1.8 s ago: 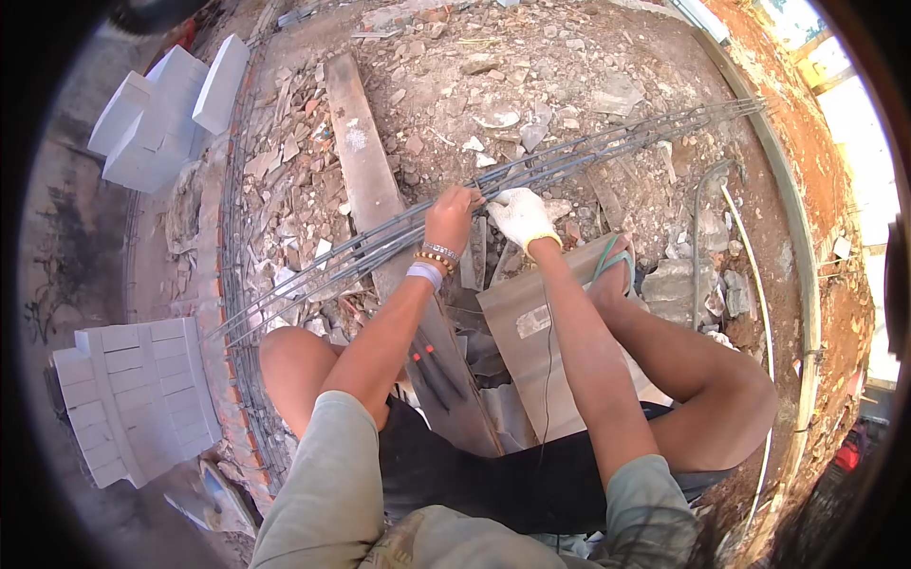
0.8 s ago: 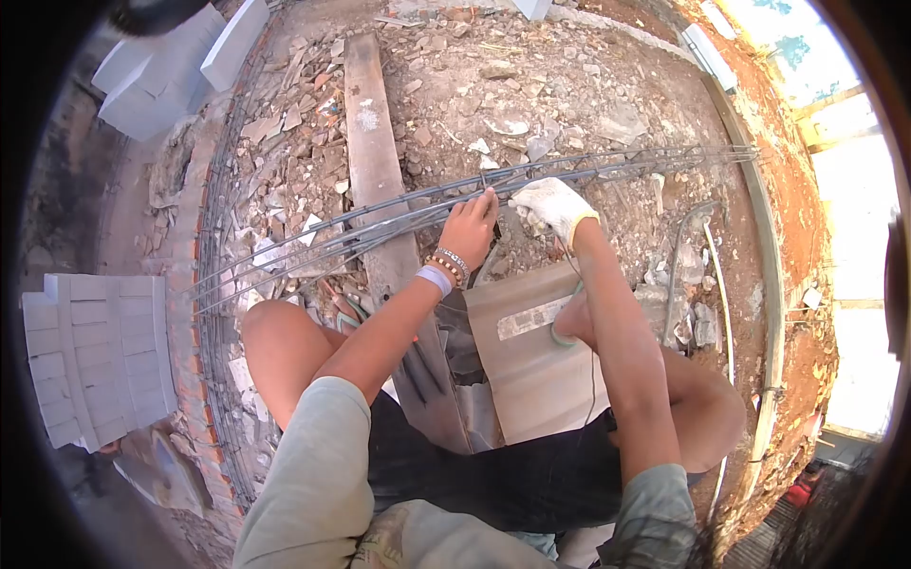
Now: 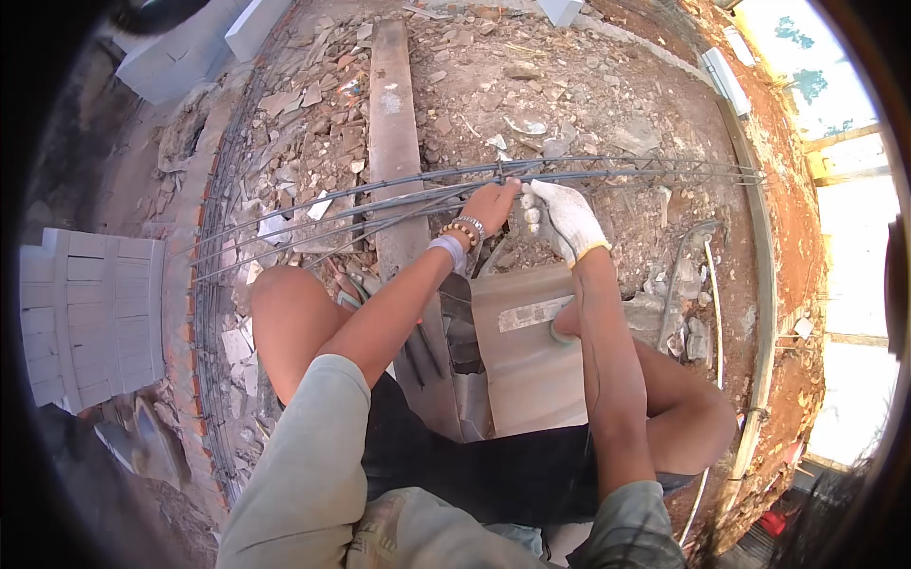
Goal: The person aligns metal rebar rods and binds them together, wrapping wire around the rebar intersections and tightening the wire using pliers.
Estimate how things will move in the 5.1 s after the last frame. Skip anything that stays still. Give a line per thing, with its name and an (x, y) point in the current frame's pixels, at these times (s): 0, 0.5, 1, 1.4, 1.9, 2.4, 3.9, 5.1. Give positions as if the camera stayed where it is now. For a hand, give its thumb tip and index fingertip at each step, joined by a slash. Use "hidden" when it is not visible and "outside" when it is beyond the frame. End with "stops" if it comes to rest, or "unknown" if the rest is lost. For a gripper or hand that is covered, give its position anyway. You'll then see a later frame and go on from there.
pliers with black and orange handles: (421, 349) (421, 349) (426, 323) (479, 309) (520, 245) (524, 237) (544, 231) (530, 224)
thin dark binding wire: (591, 320) (567, 341) (469, 377) (463, 375) (454, 448) (450, 444) (471, 366) (561, 353)
left hand: (518, 192)/(505, 201) (525, 184)/(526, 191) (492, 212)/(483, 228) (483, 206)/(476, 219) (479, 188)/(473, 204) (482, 193)/(475, 209) (523, 263)/(514, 280) (533, 189)/(541, 200)
right hand: (536, 183)/(526, 190) (465, 292)/(479, 287) (434, 345)/(446, 316) (476, 328)/(475, 313) (524, 276)/(519, 246) (528, 263)/(519, 235) (545, 243)/(553, 229) (538, 260)/(544, 261)

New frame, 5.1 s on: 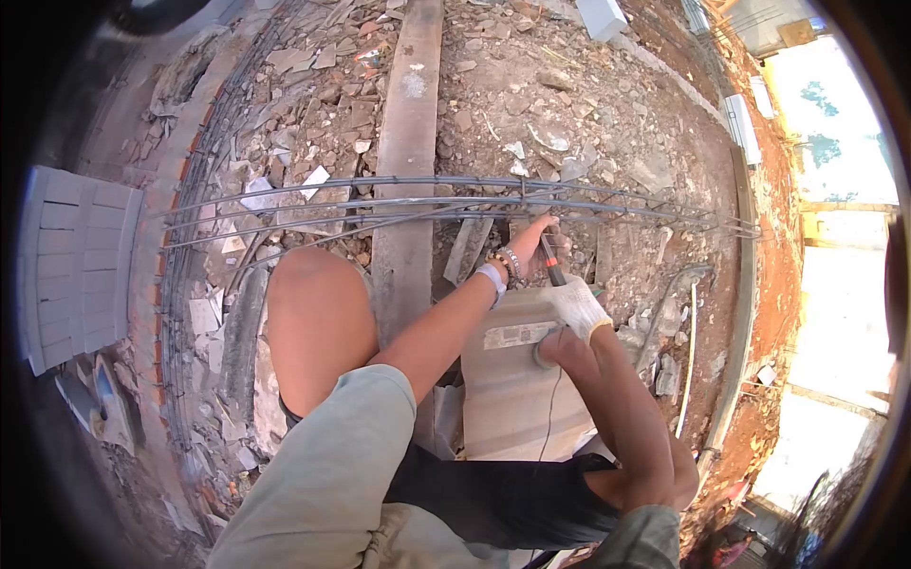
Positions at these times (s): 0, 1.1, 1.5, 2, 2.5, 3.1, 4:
pliers with black and orange handles: (549, 259) (543, 269) (575, 243) (582, 234) (586, 225) (552, 224) (549, 222)
thin dark binding wire: (552, 391) (613, 402) (621, 421) (621, 425) hidden hidden hidden
left hand: (556, 218)/(560, 230) (554, 222)/(539, 238) (558, 207)/(569, 221) (569, 204)/(580, 210) (576, 205)/(583, 213) (561, 206)/(566, 223) (550, 210)/(542, 228)
right hand: (545, 293)/(550, 294) (539, 283)/(531, 289) (574, 260)/(584, 260) (585, 249)/(595, 236) (585, 237)/(589, 222) (571, 272)/(581, 246) (564, 274)/(563, 264)

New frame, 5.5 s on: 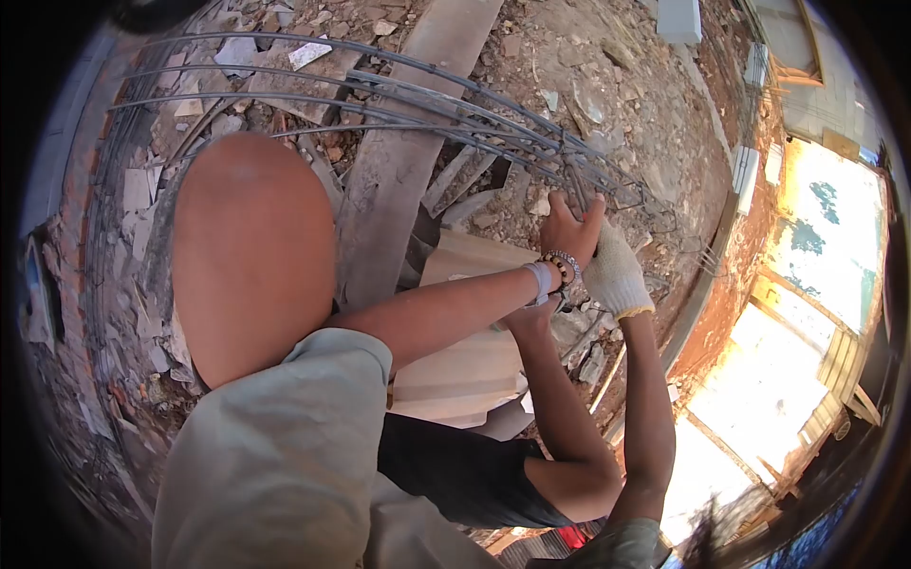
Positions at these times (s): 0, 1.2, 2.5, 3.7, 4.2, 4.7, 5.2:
bundle of steel rebar rods: (561, 155) (561, 155) (561, 155) (561, 155) (561, 155) (567, 152) (545, 124)
pliers with black and orange handles: (581, 202) (572, 200) (574, 213) (537, 268) (523, 241) (510, 265) (390, 275)
thin dark binding wire: hidden hidden (592, 394) (525, 361) (488, 363) (492, 375) (517, 411)
left hand: (598, 199)/(568, 206) (589, 189)/(586, 208) (593, 210)/(585, 222) (577, 231)/(559, 237) (559, 227)/(542, 235) (587, 170)/(576, 108) (484, 109)/(464, 56)
right hand: (574, 255)/(587, 220) (573, 252)/(583, 227) (578, 272)/(588, 248) (536, 272)/(523, 282) (504, 244)/(496, 257) (502, 288)/(492, 303) (405, 314)/(411, 297)

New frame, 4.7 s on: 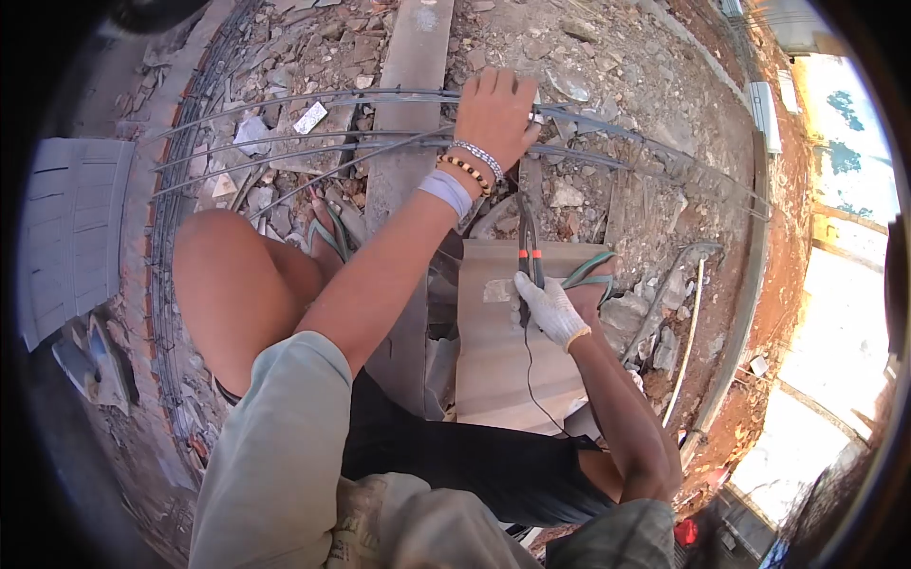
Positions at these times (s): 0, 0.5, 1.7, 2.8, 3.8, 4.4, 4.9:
bundle of steel rebar rods: (538, 131) (524, 116) (536, 149) (539, 149) (496, 145) (491, 137) (508, 148)
pliers with black and orange handles: (530, 255) (417, 288) (394, 285) stops
thin dark binding wire: (530, 363) (557, 393) (526, 432) hidden (530, 399) hidden hidden
left hand: (551, 138)/(520, 87) (457, 121)/(427, 83) (447, 150)/(430, 143) (442, 146)/(421, 152) (430, 148)/(417, 158) (372, 133)/(348, 130) (365, 154)/(338, 152)
right hand: (520, 275)/(516, 292) (427, 314)/(433, 299) (406, 354)/(415, 345) (718, 466)/(727, 449) (547, 313)/(554, 308) (545, 315)/(551, 306) (697, 407)/(700, 383)

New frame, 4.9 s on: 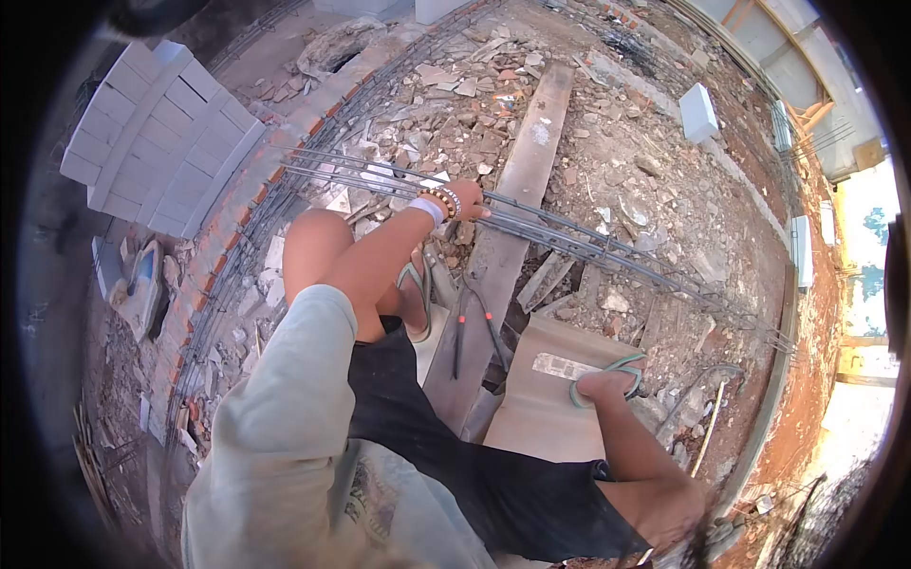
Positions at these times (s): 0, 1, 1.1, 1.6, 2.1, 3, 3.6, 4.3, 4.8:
bundle of steel rebar rods: (584, 245) (603, 255) (605, 256) (600, 259) (585, 275) stops
thin dark binding wire: hidden (574, 484) (551, 494) (509, 446) (501, 440) (449, 419) (439, 402) stops
left hand: (489, 217)/(467, 210) (489, 219)/(474, 212) (489, 221)/(473, 214) (488, 226)/(470, 221) (481, 258)/(463, 251) (474, 245)/(455, 252) (469, 254)/(466, 254) (465, 240)/(461, 248) (461, 241)/(458, 245)
right hand: (702, 441)/(705, 428) (587, 479)/(573, 465) (598, 433)/(587, 417) (531, 310)/(512, 312) (505, 304)/(495, 309) (473, 269)/(471, 265) (469, 266)/(462, 261) (466, 258)/(460, 251) (472, 255)/(465, 245)

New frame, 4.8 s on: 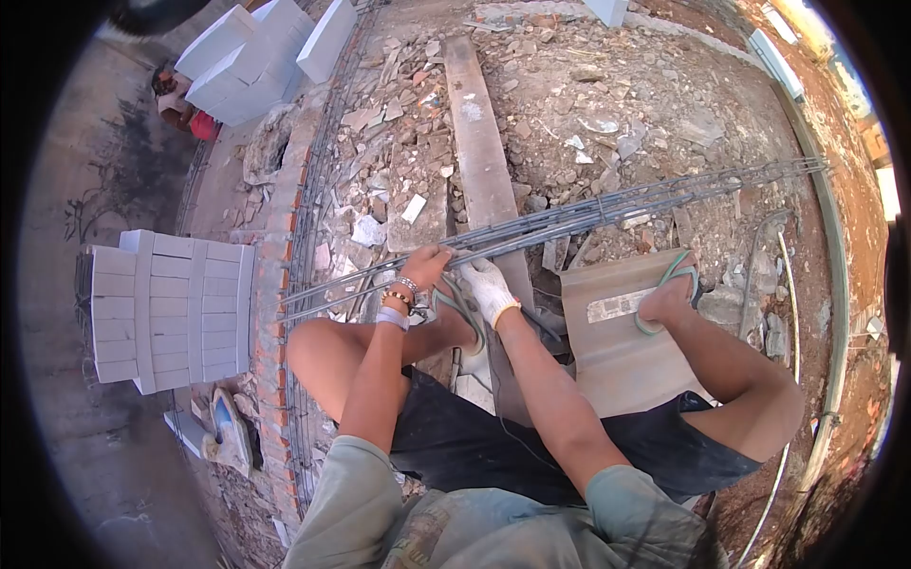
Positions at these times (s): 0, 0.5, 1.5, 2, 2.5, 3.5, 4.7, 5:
thin dark binding wire: (500, 403) (500, 403) (509, 424) (490, 411) (482, 406) (478, 401) (508, 417) (520, 412)
left hand: (449, 251)/(451, 255) (461, 265)/(449, 266) (468, 268)/(445, 258) (468, 268)/(451, 268) (465, 262)/(454, 267) (468, 290)/(451, 293) (479, 305)/(472, 298) (496, 303)/(482, 308)
right hand: (462, 259)/(453, 253) (465, 261)/(457, 258) (457, 282)/(460, 290) (449, 288)/(449, 286) (465, 267)/(449, 274) (464, 268)/(445, 269) (462, 274)/(475, 274) (480, 280)/(488, 274)

